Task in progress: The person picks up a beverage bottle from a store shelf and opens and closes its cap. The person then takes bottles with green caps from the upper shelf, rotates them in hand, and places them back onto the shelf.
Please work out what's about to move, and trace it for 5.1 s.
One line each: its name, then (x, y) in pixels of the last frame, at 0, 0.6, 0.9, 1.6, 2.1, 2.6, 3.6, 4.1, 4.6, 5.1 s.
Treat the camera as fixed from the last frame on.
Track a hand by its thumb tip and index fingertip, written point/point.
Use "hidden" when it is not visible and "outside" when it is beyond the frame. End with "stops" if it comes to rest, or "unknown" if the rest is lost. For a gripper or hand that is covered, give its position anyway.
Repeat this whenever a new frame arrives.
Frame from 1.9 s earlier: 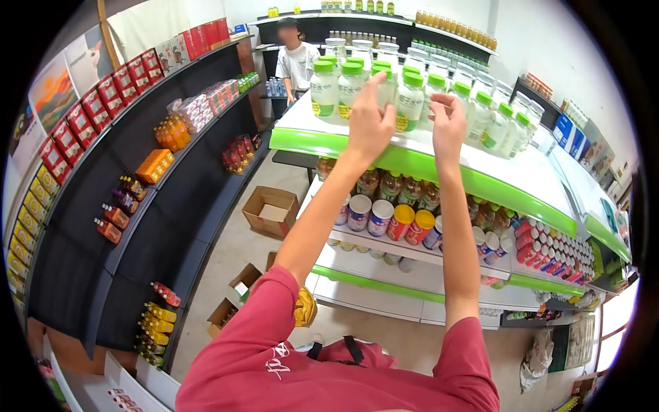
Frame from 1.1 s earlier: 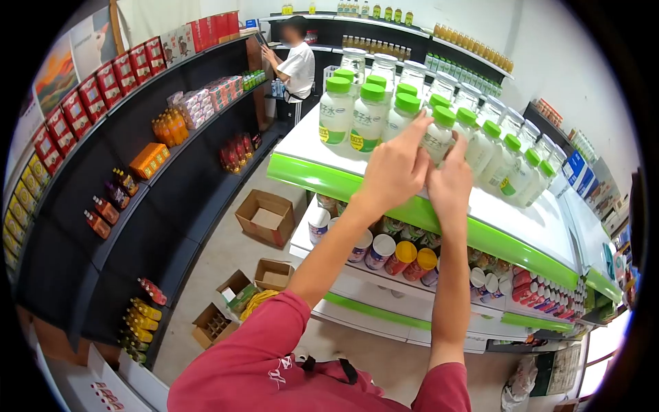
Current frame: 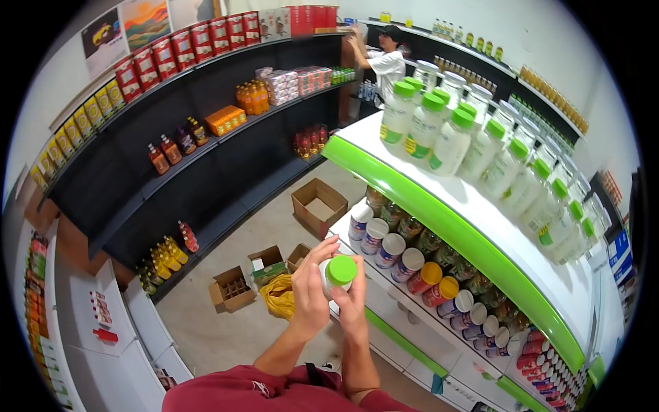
green-capped coconut water bottle: (337, 276) (154, 275) (102, 285) (59, 268) (43, 298) (38, 321) (38, 324) (36, 324) (33, 325) hidden
left hand: (313, 265)/(336, 247) (149, 272)/(164, 260) (100, 285)/(110, 271) (60, 270)/(57, 268) (48, 302)/(46, 301) (42, 322)/(39, 321) (46, 328)/(42, 332) (44, 328)/(42, 332) (40, 326)/(39, 324) (67, 273)/(71, 266)
right hand: (331, 288)/(336, 259) (160, 283)/(162, 265) (105, 291)/(106, 277) (68, 268)/(67, 268) (47, 298)/(47, 301) (41, 319)/(41, 322) (46, 326)/(40, 323) (45, 327)/(39, 323) (49, 325)/(44, 326) (84, 263)/(85, 264)

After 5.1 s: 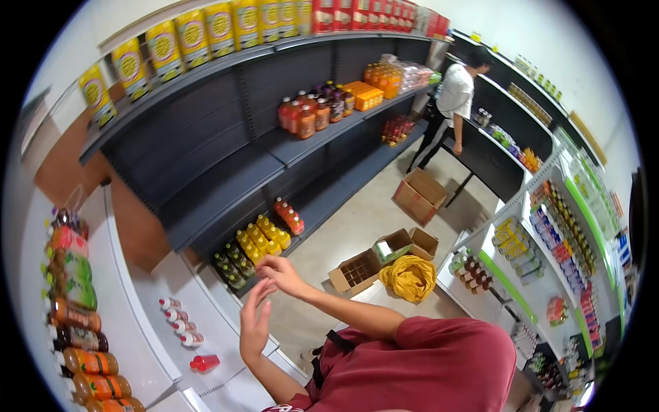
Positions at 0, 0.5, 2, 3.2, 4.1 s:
green-capped coconut water bottle: hidden (592, 190) (592, 190) (593, 191) (600, 201)
left hand: (270, 307)/(267, 286) (369, 301)/(358, 290) (521, 283)/(521, 282) (589, 195)/(592, 187) (596, 200)/(599, 196)
right hand: (260, 271)/(257, 271) (427, 319)/(427, 319) (487, 346)/(484, 350) (590, 196)/(596, 196) (594, 204)/(604, 204)

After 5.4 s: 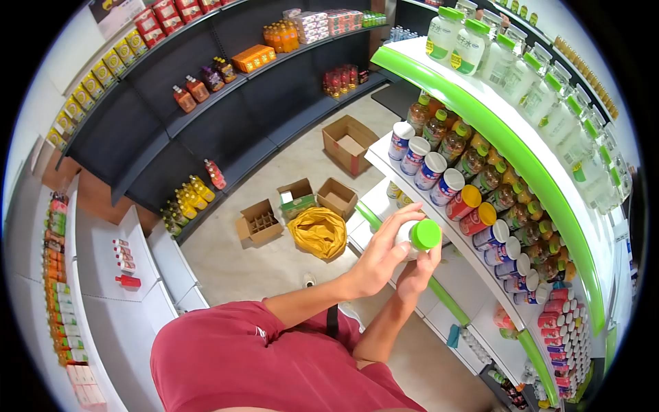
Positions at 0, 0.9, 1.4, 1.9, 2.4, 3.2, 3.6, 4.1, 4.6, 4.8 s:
green-capped coconut water bottle: (417, 238) (118, 211) (89, 225) (71, 223) (58, 260) (58, 269) stops
left hand: (407, 246)/(420, 216) (103, 224)/(99, 206) (82, 229)/(85, 222) (71, 223)/(70, 227) (61, 261)/(58, 263) (62, 269)/(59, 276) (65, 275)/(61, 281) stops
right hand: (419, 251)/(421, 217) (108, 218)/(112, 202) (88, 223)/(89, 222) (73, 220)/(73, 227) (64, 257)/(62, 263) (64, 270)/(59, 273) stops

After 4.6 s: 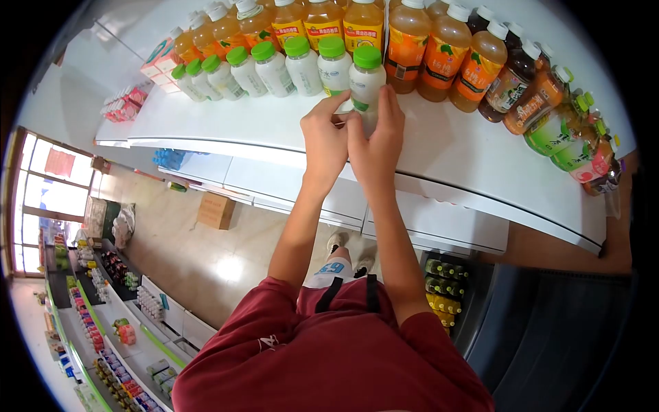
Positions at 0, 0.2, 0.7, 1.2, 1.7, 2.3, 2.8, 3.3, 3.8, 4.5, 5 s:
green-capped coconut water bottle: (367, 78) (368, 78) (370, 73) (361, 74) (336, 80) hidden hidden hidden hidden hidden hidden
left hand: (355, 114)/(348, 94) (357, 115)/(352, 100) (356, 116)/(357, 96) (350, 117)/(352, 97) (274, 264)/(263, 249) (242, 338)/(246, 336) (224, 318)/(229, 316) (180, 303)/(185, 301) (165, 334)/(169, 333) outside outside
right hand: (359, 116)/(385, 88) (361, 116)/(385, 90) (356, 112)/(380, 87) (357, 115)/(377, 90) (223, 223)/(221, 221) (287, 251)/(292, 248) (213, 270)/(216, 271) (200, 236)/(203, 235) (157, 307)/(158, 307) outside outside

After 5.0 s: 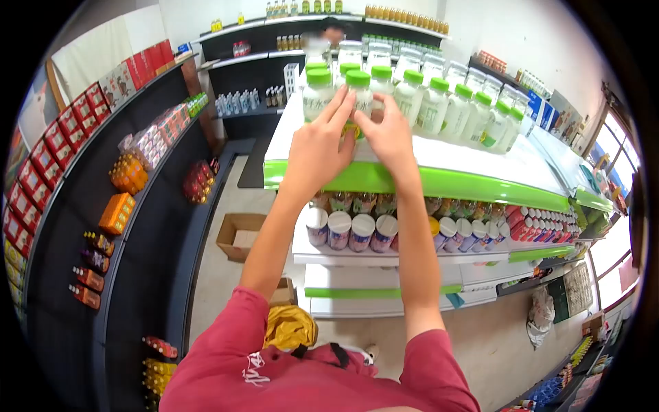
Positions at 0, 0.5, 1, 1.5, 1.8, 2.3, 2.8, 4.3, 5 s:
green-capped coconut water bottle: (357, 100) (363, 110) (363, 222) (364, 272) (363, 287) outside hidden hidden hidden
left hand: (346, 133)/(350, 96) (339, 120)/(342, 93) (334, 231)/(354, 186) (357, 276)/(367, 246) (356, 289)/(373, 265) outside unknown
right hand: (354, 112)/(375, 95) (348, 110)/(376, 97) (362, 244)/(383, 205) (364, 281)/(370, 260) (364, 299)/(372, 275) outside unknown

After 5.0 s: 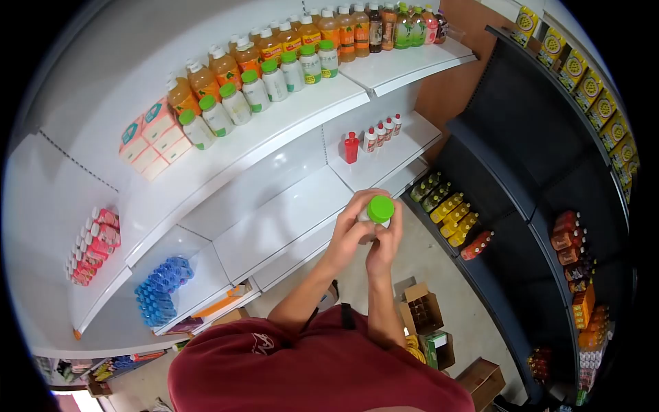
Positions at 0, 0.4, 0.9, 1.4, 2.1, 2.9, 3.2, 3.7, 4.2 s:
green-capped coconut water bottle: (376, 215) (338, 128) (346, 68) (342, 61) (340, 59) hidden hidden hidden hidden
left hand: (368, 226)/(384, 200) (333, 135)/(343, 114) (345, 74)/(340, 62) (350, 75)/(333, 58) (350, 75)/(331, 65) unknown
right hand: (378, 226)/(376, 203) (342, 138)/(339, 119) (350, 70)/(344, 65) (345, 65)/(341, 57) (348, 62)/(349, 56) unknown

